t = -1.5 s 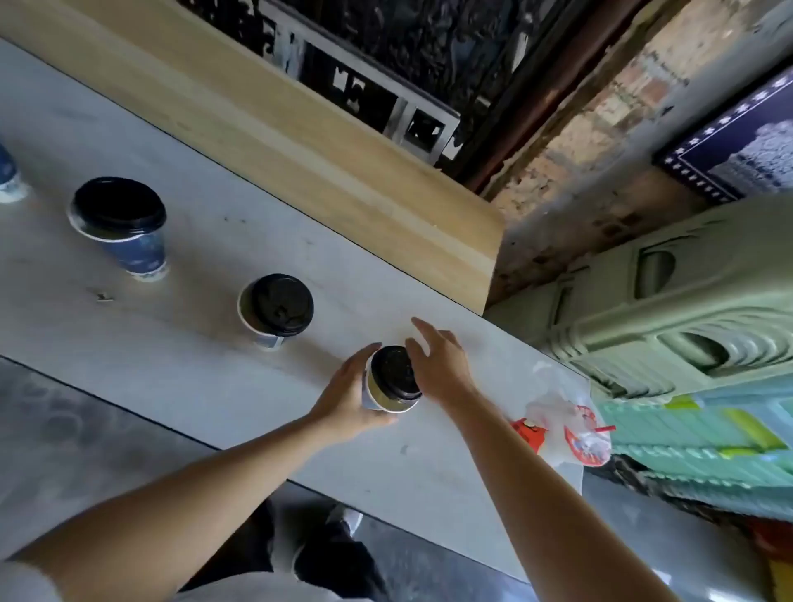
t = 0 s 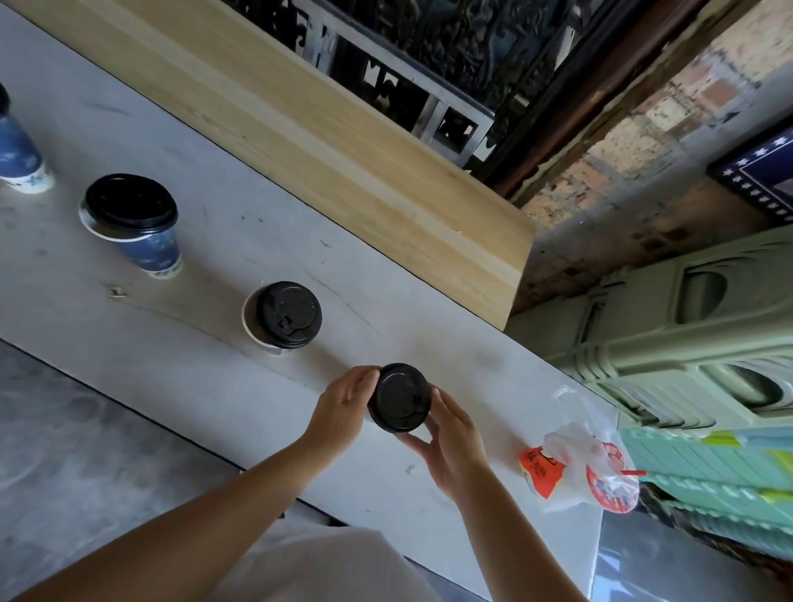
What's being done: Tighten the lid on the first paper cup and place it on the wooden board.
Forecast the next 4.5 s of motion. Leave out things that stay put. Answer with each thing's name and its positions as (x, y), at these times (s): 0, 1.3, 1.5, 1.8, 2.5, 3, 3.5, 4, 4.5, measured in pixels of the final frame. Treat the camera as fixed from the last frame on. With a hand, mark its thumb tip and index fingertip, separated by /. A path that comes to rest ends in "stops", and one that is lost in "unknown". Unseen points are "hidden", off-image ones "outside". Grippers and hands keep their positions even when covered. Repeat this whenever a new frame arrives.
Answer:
blue paper cup: (392, 402) (390, 404) (394, 403) (392, 404) (381, 413) (385, 414) (379, 418) (393, 387) (459, 336)
black plastic cup lid: (400, 397) (397, 399) (400, 397) (398, 396) (390, 404) (391, 405) (385, 409) (422, 367) (494, 306)
left hand: (373, 372)/(387, 375) (377, 361)/(365, 381) (379, 358)/(382, 365) (377, 361)/(395, 370) (370, 368)/(372, 364) (360, 386)/(403, 375) (376, 387)/(383, 368) (402, 336)/(425, 338) (451, 328)/(470, 284)
right hand: (424, 392)/(406, 386) (429, 389)/(407, 385) (418, 390)/(409, 386) (429, 389)/(411, 390) (423, 392)/(402, 391) (423, 396)/(405, 396) (406, 398)/(396, 406) (440, 362)/(424, 361) (507, 328)/(490, 319)

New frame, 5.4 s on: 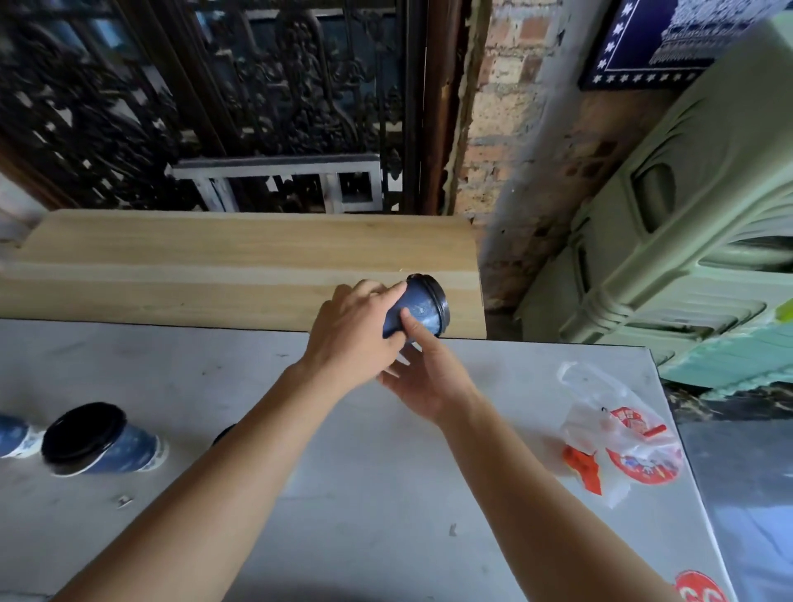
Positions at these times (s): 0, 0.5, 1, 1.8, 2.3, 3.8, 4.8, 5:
blue paper cup: (409, 313) (420, 270) (371, 229) (363, 243) (373, 255) (384, 308) stops
black plastic cup lid: (432, 303) (397, 220) (338, 277) (336, 293) (336, 295) (386, 288) stops
left hand: (399, 327)/(400, 274) (363, 385)/(338, 365) (376, 421)/(340, 404) (371, 418)/(336, 400) (372, 420)/(341, 403) (376, 421)/(341, 402) (372, 446)/(361, 445) (358, 496)/(362, 502)
right hand: (394, 315)/(379, 319) (398, 264)/(423, 245) (385, 251)/(335, 232) (371, 270)/(339, 254) (373, 279)/(353, 258) (384, 327)/(397, 296) (401, 431)/(397, 409) (372, 446)/(368, 436)

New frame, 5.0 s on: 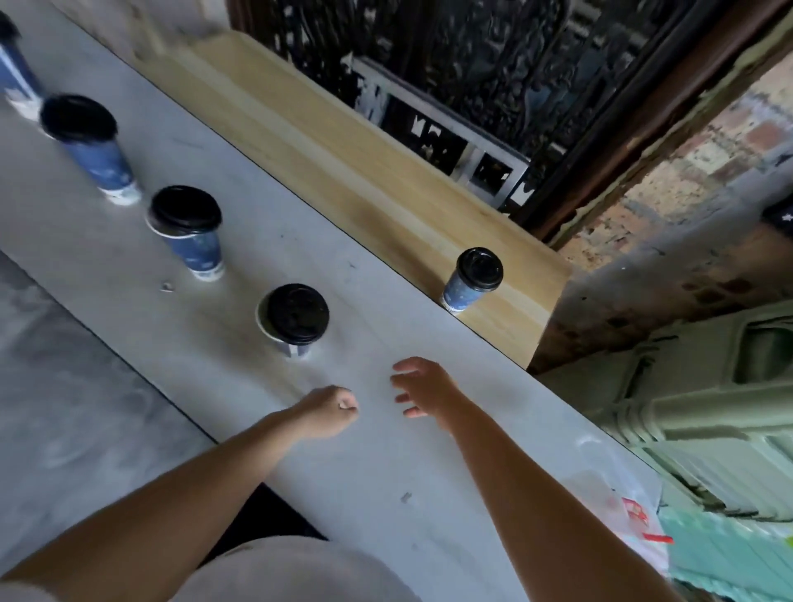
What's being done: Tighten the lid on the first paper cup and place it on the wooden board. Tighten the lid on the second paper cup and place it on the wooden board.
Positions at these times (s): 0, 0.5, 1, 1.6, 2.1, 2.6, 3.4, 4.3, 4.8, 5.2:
blue paper cup: (287, 341) (287, 341) (277, 333) (289, 338) (282, 346) (279, 346) (270, 339) (276, 340) (276, 339) (267, 342)
black plastic cup lid: (297, 313) (297, 313) (291, 308) (314, 297) (279, 324) (281, 327) (279, 327) (280, 330) (280, 329) (272, 333)
left hand: (352, 414)/(350, 421) (259, 342)/(252, 293) (270, 353)/(299, 302) (275, 364)/(293, 319) (276, 357)/(298, 322) (277, 359)/(298, 318) (267, 293)/(279, 309) (266, 294)/(278, 304) (262, 296)/(284, 299) (258, 296)/(262, 306)
right hand: (393, 381)/(391, 373) (305, 321)/(340, 282) (261, 322)/(307, 291) (285, 298)/(346, 285) (246, 335)/(309, 307) (248, 343)/(307, 308) (246, 341)/(307, 313) (312, 341)/(300, 329) (310, 337)/(299, 330) (306, 332)/(287, 322)

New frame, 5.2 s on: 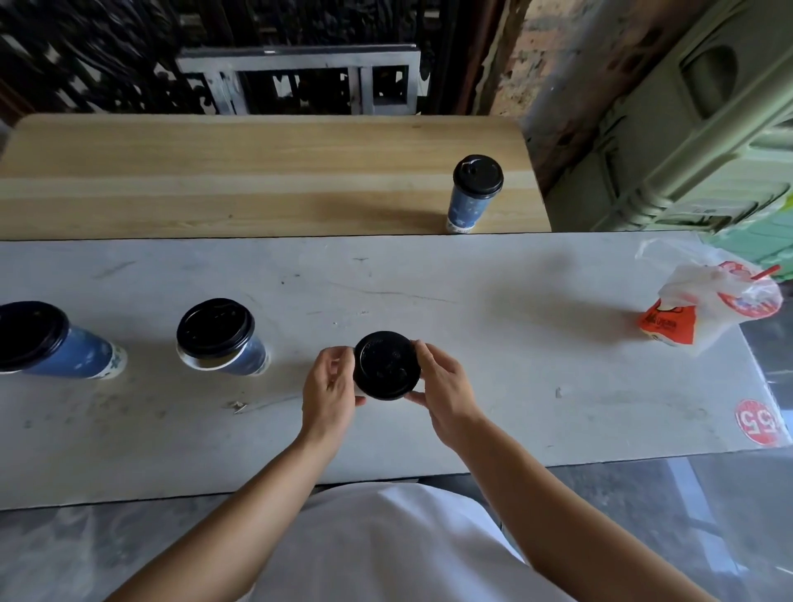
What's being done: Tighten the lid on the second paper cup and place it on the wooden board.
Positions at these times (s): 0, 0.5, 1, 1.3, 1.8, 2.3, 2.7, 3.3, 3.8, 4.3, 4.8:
blue paper cup: (383, 375) (378, 368) (378, 366) (378, 367) (371, 386) (373, 386) (375, 381) (377, 380) (378, 383) (374, 380) (378, 366)
black plastic cup lid: (387, 365) (381, 358) (380, 358) (379, 359) (378, 362) (378, 373) (378, 372) (378, 371) (378, 372) (373, 370) (373, 354)
left hand: (346, 347)/(355, 351) (340, 342)/(355, 340) (344, 340)/(364, 330) (342, 340)/(366, 331) (338, 363)/(353, 356) (341, 349)/(348, 366) (341, 348)/(358, 348) (342, 350)/(369, 339) (344, 349)/(347, 360) (341, 348)/(353, 351) (326, 342)/(364, 348)
right hand: (416, 342)/(393, 347) (412, 339)/(390, 340) (412, 342)/(393, 342) (410, 343)/(394, 341) (409, 347)/(396, 351) (408, 347)/(388, 349) (408, 347)/(387, 350) (407, 348)/(388, 349) (405, 350)/(388, 355) (405, 346)/(385, 348) (400, 345)/(377, 339)

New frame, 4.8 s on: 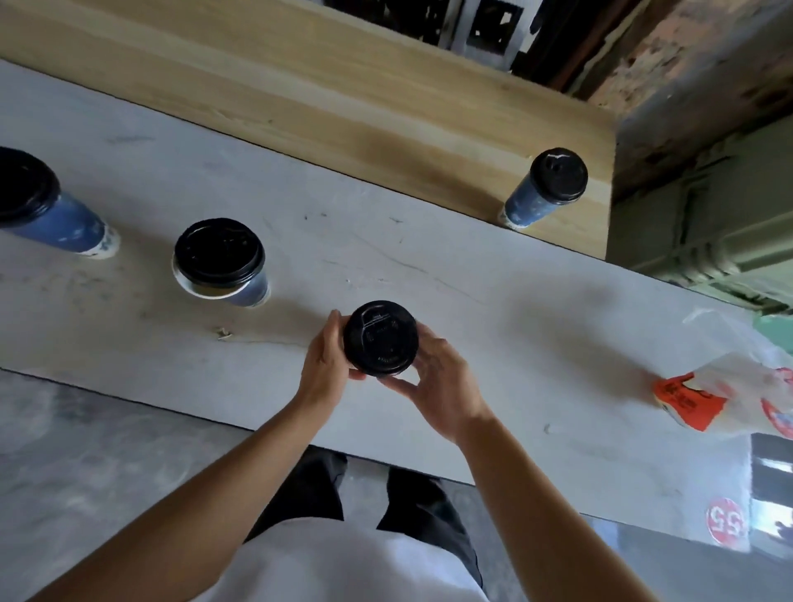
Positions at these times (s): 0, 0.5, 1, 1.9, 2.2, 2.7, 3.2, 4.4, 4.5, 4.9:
blue paper cup: (382, 351) (439, 336) (439, 226) (411, 70) (404, 97) (411, 91) (388, 143) (422, 158) (421, 161) (420, 168)
black plastic cup lid: (380, 338) (433, 292) (398, 192) (385, 146) (376, 168) (382, 162) (342, 113) (431, 116) (429, 120) (432, 130)
left hand: (336, 310)/(373, 326) (393, 321)/(409, 331) (359, 317)/(307, 313) stops
right hand: (413, 338)/(390, 321) (427, 342)/(428, 302) (411, 238)/(415, 194) (414, 115)/(379, 91) (414, 132)/(373, 112) (422, 128)/(382, 106) (368, 160)/(368, 103) (414, 170)/(429, 130) (412, 174)/(426, 133) (414, 180)/(429, 141)

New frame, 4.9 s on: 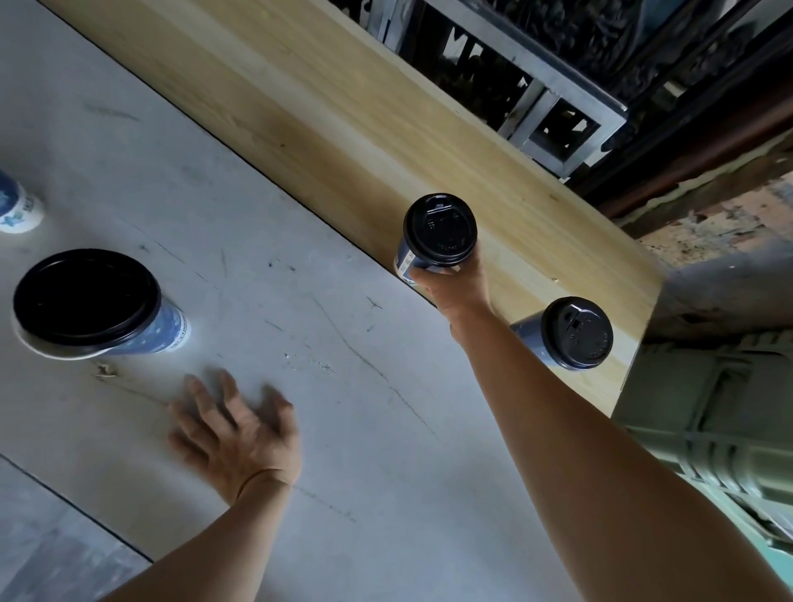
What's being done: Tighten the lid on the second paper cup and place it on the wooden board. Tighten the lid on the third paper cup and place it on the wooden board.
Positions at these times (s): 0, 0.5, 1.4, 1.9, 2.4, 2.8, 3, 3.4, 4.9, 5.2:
blue paper cup: (155, 331) (155, 331) (155, 331) (103, 324) (100, 327) (122, 326) (137, 326) (147, 325) (120, 334) (122, 337)
black plastic cup lid: (87, 297) (87, 297) (87, 297) (72, 296) (81, 308) (94, 309) (107, 311) (117, 310) (90, 322) (91, 326)
left hand: (279, 400)/(218, 377) (276, 399)/(224, 378) (66, 369)/(69, 304) (100, 361)/(98, 274) (63, 354)/(105, 282) (45, 272)/(104, 285) (46, 272)/(90, 294) (56, 271)/(104, 287) (16, 270)/(61, 288) (22, 275)/(75, 281)
right hand: (406, 270)/(441, 232) (407, 342)/(416, 322) (131, 295)/(205, 277) (58, 329)/(83, 281) (71, 349)/(86, 253) (115, 290)/(124, 277) (154, 301)/(135, 297) (166, 302)/(143, 295) (140, 312)/(123, 312) (137, 320)/(122, 317)

